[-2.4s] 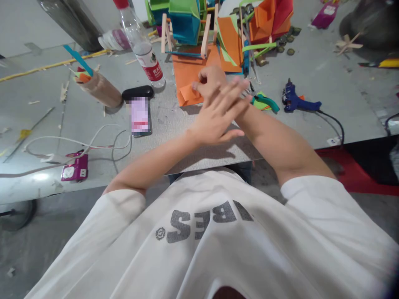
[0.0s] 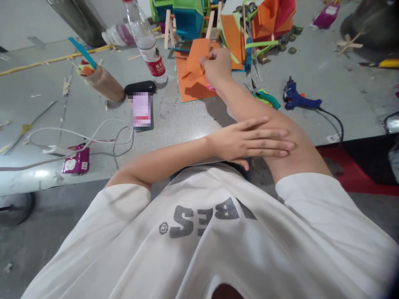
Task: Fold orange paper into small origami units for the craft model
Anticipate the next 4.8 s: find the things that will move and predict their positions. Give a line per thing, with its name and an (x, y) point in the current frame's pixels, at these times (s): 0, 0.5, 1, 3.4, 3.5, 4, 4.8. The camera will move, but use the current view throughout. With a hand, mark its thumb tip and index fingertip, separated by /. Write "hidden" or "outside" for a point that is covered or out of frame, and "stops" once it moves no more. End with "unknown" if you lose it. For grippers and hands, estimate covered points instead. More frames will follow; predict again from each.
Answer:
folded orange paper piece: (197, 57) (207, 59) (211, 49) hidden (171, 114) (199, 93) (201, 106)
left hand: (256, 180)/(287, 162) (263, 176)/(281, 135) (243, 142)/(235, 136) (244, 133)/(230, 100) (252, 142)/(238, 104) (203, 109)/(191, 97) (195, 107)/(192, 115)
right hand: (205, 61)/(208, 65) (213, 62)/(217, 67) (216, 44)/(224, 47) unknown

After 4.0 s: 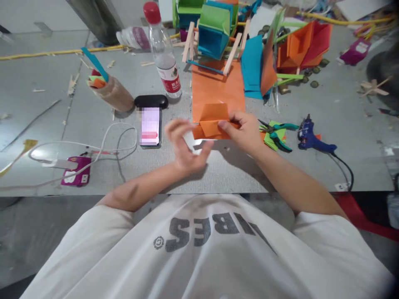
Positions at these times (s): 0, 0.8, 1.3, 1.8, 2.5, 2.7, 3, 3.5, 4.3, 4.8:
folded orange paper piece: (214, 123) (213, 134) (216, 128) (213, 132) (214, 137) (214, 137) (214, 144) (215, 145) (215, 141) (215, 140)
left hand: (217, 146)/(206, 127) (207, 135)/(202, 139) (203, 138)/(195, 125) (210, 145)/(207, 133) (209, 138)/(206, 140) (208, 136)/(204, 140) (211, 138)/(207, 140) (204, 142)/(208, 146) (210, 139)/(206, 136) (207, 134)/(210, 138)
right hand: (214, 122)/(220, 128) (216, 133)/(224, 140) (221, 128)/(227, 135) (215, 144)/(207, 139) (216, 136)/(221, 139) (216, 137)/(220, 140) (218, 138)/(218, 138) (223, 139)/(220, 143) (215, 139)/(220, 128) (218, 134)/(220, 136)

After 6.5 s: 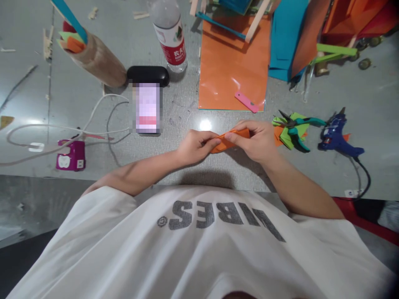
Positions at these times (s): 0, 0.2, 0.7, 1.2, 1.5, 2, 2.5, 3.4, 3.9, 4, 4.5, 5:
folded orange paper piece: (226, 140) (226, 138) (222, 128) (220, 129) (221, 131) (224, 140) (225, 143) (221, 141) stops
left hand: (220, 140)/(221, 144) (218, 136)/(218, 139) (221, 149)/(220, 126) (212, 128)/(210, 117) (211, 124)/(209, 126) (216, 129)/(211, 131) (210, 133)/(214, 137) (222, 134)/(222, 138) (219, 133)/(222, 137) (218, 133)/(220, 137) (219, 139)/(223, 141) (222, 140)/(219, 141)
right hand: (221, 135)/(227, 136) (226, 129)/(230, 133) (226, 135)/(222, 132) (232, 127)/(234, 113) (233, 127)/(233, 122) (231, 134)/(233, 132) (236, 131)/(232, 136) (234, 139)/(221, 145) (229, 142)/(223, 143) (227, 145)/(224, 137) (223, 136)/(223, 141) (219, 140)/(220, 145)

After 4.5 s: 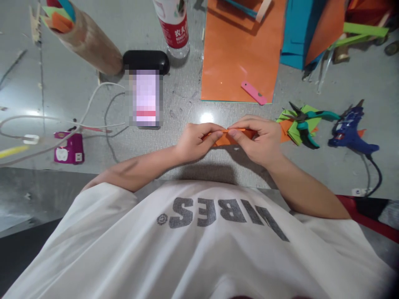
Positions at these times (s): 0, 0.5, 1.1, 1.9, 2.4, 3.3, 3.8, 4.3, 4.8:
folded orange paper piece: (228, 137) (226, 135) (227, 132) (225, 125) (223, 124) (217, 126) (219, 126) (223, 126) (223, 126)
left hand: (223, 133)/(226, 135) (226, 134)/(222, 135) (220, 131)/(216, 132) (223, 117)/(218, 117) (223, 121)/(215, 119) (209, 135)/(213, 119) (209, 130)/(214, 118) (219, 133)/(217, 107) (212, 133)/(215, 126)
right hand: (227, 130)/(227, 135) (223, 134)/(224, 139) (230, 130)/(233, 136) (229, 127)/(229, 126) (232, 125)/(228, 117) (224, 132)/(225, 125) (226, 131)/(230, 114) (228, 133)/(230, 118) (224, 133)/(230, 114)

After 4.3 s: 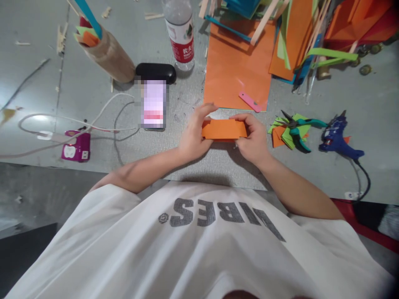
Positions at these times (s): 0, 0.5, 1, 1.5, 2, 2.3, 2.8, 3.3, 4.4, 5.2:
folded orange paper piece: (223, 130) (223, 129) (220, 128) (221, 127) (220, 129) (221, 130) (221, 131) (222, 132) (224, 140) (221, 136)
left hand: (219, 136)/(217, 112) (213, 136)/(216, 129) (217, 129)/(212, 125) (213, 127)/(212, 122) (213, 125)/(213, 121) (215, 127)/(216, 124) (215, 130)/(218, 126) (216, 132)/(219, 129) (220, 141)/(232, 133) (219, 136)/(227, 129)
right hand: (228, 136)/(230, 123) (224, 136)/(229, 119) (232, 133)/(228, 119) (236, 127)/(229, 118) (231, 129)/(229, 120) (229, 132)/(232, 122) (233, 130)/(234, 122) (232, 128)/(237, 120) (227, 137)/(236, 126) (224, 138)/(224, 137)

